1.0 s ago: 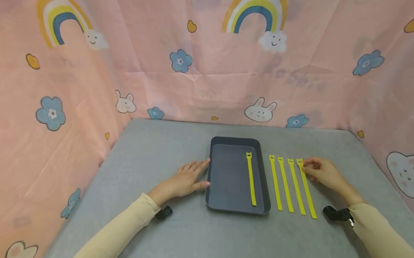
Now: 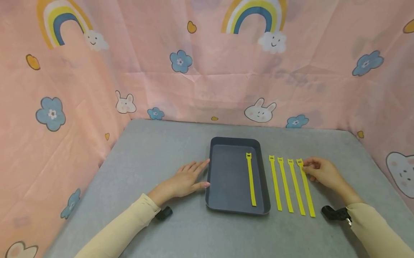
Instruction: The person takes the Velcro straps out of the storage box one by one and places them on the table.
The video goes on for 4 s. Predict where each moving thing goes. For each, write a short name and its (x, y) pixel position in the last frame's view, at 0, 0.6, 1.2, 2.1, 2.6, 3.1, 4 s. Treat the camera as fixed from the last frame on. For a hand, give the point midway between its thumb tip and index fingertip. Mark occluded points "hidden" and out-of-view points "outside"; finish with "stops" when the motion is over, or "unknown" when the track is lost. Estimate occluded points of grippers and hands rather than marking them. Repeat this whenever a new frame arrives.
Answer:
right hand: (306, 165) (307, 164) (306, 165) (308, 163) (303, 154) (291, 150) (275, 149)

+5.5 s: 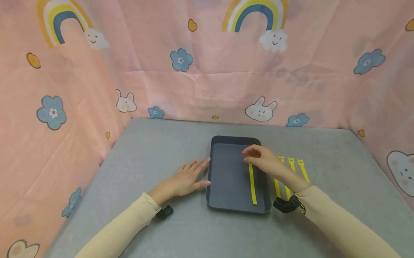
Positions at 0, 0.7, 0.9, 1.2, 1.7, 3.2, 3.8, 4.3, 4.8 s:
right hand: (249, 156) (245, 160) (244, 161) (244, 162) (242, 164) (239, 163) (237, 163) (239, 158) (243, 152)

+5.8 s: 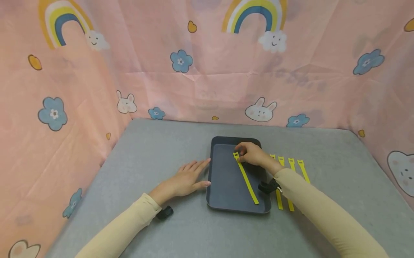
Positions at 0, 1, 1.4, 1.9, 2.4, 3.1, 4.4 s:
yellow Velcro strap: (246, 178) (246, 179) (245, 179) (245, 179) (250, 172) (265, 152) (329, 163)
right hand: (242, 154) (243, 156) (242, 156) (243, 153) (249, 145) (267, 127) (331, 131)

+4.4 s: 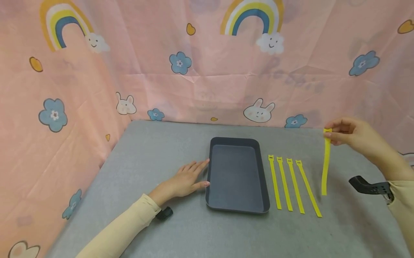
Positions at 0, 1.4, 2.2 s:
yellow Velcro strap: (326, 163) (320, 188) hidden
right hand: (328, 131) (314, 157) unknown

